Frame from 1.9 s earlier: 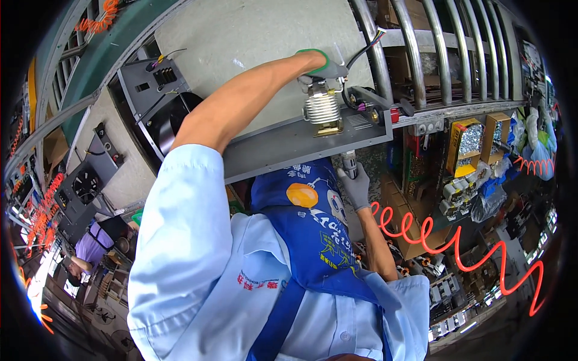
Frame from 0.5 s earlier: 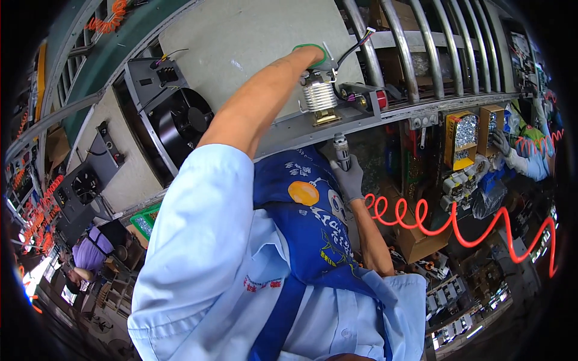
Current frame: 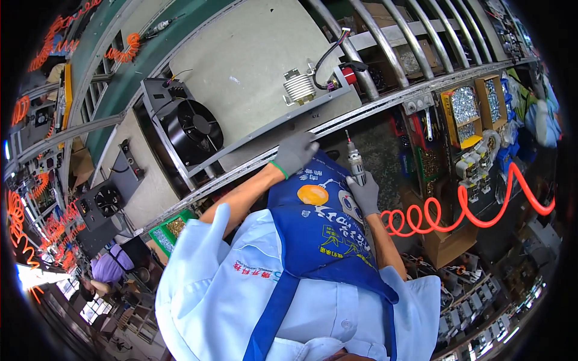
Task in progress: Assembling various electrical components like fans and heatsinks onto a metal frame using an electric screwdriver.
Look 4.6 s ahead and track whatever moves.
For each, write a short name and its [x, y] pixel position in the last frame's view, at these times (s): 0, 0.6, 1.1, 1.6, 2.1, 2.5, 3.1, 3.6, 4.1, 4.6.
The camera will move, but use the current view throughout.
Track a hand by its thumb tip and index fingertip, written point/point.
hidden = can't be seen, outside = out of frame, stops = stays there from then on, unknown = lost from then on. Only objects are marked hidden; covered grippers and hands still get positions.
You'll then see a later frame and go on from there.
silver pneumatic screwdriver: [356, 165] [357, 177] [351, 182] [351, 179] [352, 171] [330, 154] [330, 153] [333, 159] [329, 158] [337, 162]
left hand: [316, 142]/[311, 136] [308, 119]/[303, 117] [331, 143]/[335, 142] [336, 142]/[335, 147] [317, 115]/[316, 115] [308, 134]/[308, 134] [296, 109]/[298, 105] [304, 118]/[310, 114] [295, 118]/[309, 113] [305, 139]/[300, 137]
right hand: [350, 180]/[358, 177] [351, 196]/[359, 191] [347, 201]/[356, 196] [349, 199]/[359, 196] [347, 190]/[355, 188] [328, 174]/[337, 168] [325, 172]/[333, 168] [325, 175]/[336, 173] [323, 173]/[333, 170] [330, 178]/[339, 175]

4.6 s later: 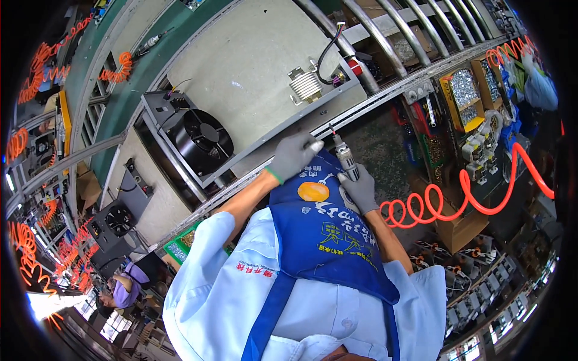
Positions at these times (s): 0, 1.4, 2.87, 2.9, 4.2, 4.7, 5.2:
silver pneumatic screwdriver: [346, 159] [350, 168] [336, 148] [336, 148] [335, 150] [351, 151] [362, 157]
left hand: [313, 139]/[307, 137] [325, 129]/[330, 131] [297, 110]/[299, 113] [302, 111]/[303, 113] [307, 112]/[306, 115] [314, 137]/[308, 134] [321, 117]/[323, 121]
right hand: [342, 175]/[350, 171] [349, 186]/[356, 183] [332, 161]/[339, 157] [332, 161]/[340, 158] [329, 161]/[338, 158] [348, 170]/[357, 166] [361, 177]/[369, 171]

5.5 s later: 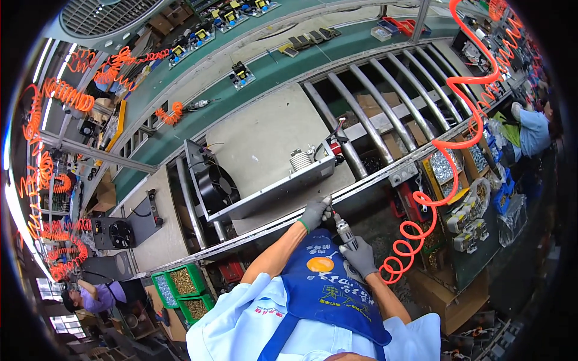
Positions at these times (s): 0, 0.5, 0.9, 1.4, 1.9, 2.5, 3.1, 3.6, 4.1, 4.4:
silver pneumatic screwdriver: [345, 233] [348, 232] [345, 219] [335, 210] [334, 210] [332, 213] [331, 213] [337, 217] [395, 204] [399, 190]
left hand: [329, 197]/[331, 204] [330, 204]/[330, 209] [325, 195]/[322, 193] [314, 202]/[314, 198] [304, 164]/[307, 163] [316, 171]/[311, 171] [322, 170]/[309, 176] [327, 166]/[311, 179] [299, 193]/[294, 187] [297, 193]/[291, 186]
right hand: [344, 249]/[351, 244] [345, 246]/[352, 245] [342, 232]/[348, 231] [332, 225]/[340, 223] [330, 223]/[338, 221] [327, 225]/[335, 224] [326, 225]/[335, 224] [334, 233]/[342, 229] [395, 205]/[401, 209] [400, 193]/[401, 191]

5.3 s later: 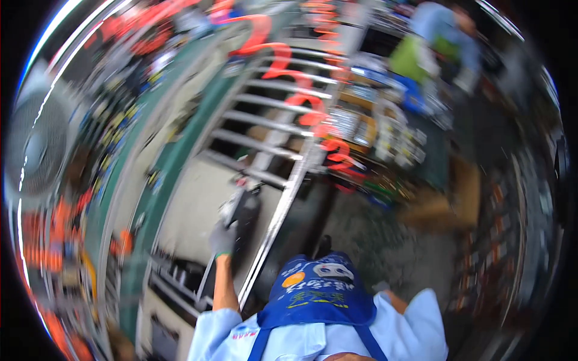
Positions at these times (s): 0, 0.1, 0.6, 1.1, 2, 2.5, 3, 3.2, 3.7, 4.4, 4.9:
left hand: [235, 223]/[224, 223] [233, 221]/[221, 219] [259, 222]/[247, 208] [406, 267]/[408, 255] [461, 254]/[461, 248] [527, 219]/[530, 217] unknown
right hand: [369, 287]/[374, 287] [360, 295]/[363, 296] [349, 301]/[349, 304] [391, 307]/[389, 309] [446, 296]/[444, 295] [512, 290]/[515, 288] unknown

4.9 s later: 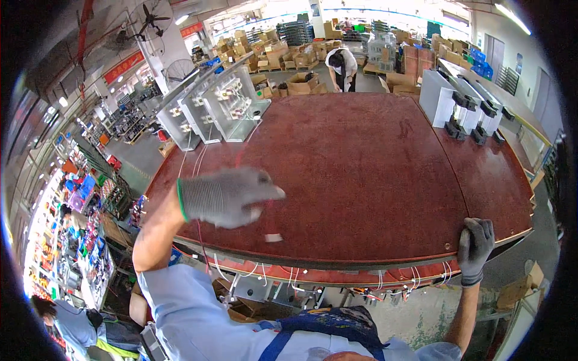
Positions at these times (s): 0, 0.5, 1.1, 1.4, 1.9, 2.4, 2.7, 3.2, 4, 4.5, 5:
finned aluminium heatsink with red and white wires: [234, 102] [234, 102] [234, 102] [234, 102] [234, 102] [233, 100] [233, 106] [270, 109] outside hidden hidden
white heatsink module with black feet: [443, 103] [443, 103] [443, 103] [443, 103] [443, 103] [443, 103] [443, 103] [443, 103] [420, 97] outside hidden
left hand: [258, 191]/[272, 179] [269, 110]/[263, 120] [275, 167]/[271, 164] [210, 151]/[204, 150] [244, 139]/[251, 133] [218, 130]/[219, 125] [223, 124]/[222, 121] [260, 117]/[268, 109] outside unknown
right hand: [468, 231]/[470, 221] [470, 230]/[470, 220] [471, 229]/[471, 221] [471, 230]/[471, 220] [472, 227]/[472, 219] [467, 228]/[469, 220] [465, 226]/[468, 219] [466, 124]/[469, 114] [424, 78]/[429, 75] outside/[236, 325] unknown

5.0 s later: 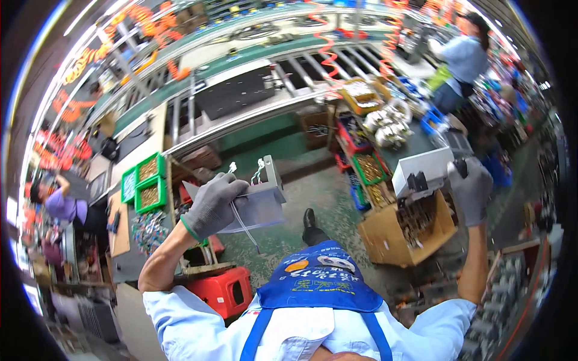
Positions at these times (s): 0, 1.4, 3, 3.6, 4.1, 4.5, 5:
finned aluminium heatsink with red and white wires: [248, 199] [218, 35] [226, 87] stops
white heatsink module with black feet: [424, 173] [283, 35] [256, 83] [252, 75] stops
left hand: [241, 199]/[245, 190] [213, 57]/[213, 54] [223, 88]/[224, 91] [228, 85]/[230, 84] [224, 72]/[224, 71] [227, 91]/[226, 94] [232, 83]/[229, 81]
right hand: [452, 163]/[462, 170] [291, 23]/[294, 24] [259, 72]/[264, 74] [249, 74]/[251, 75] [249, 74]/[250, 75] [243, 78]/[245, 80] [248, 81]/[252, 79]

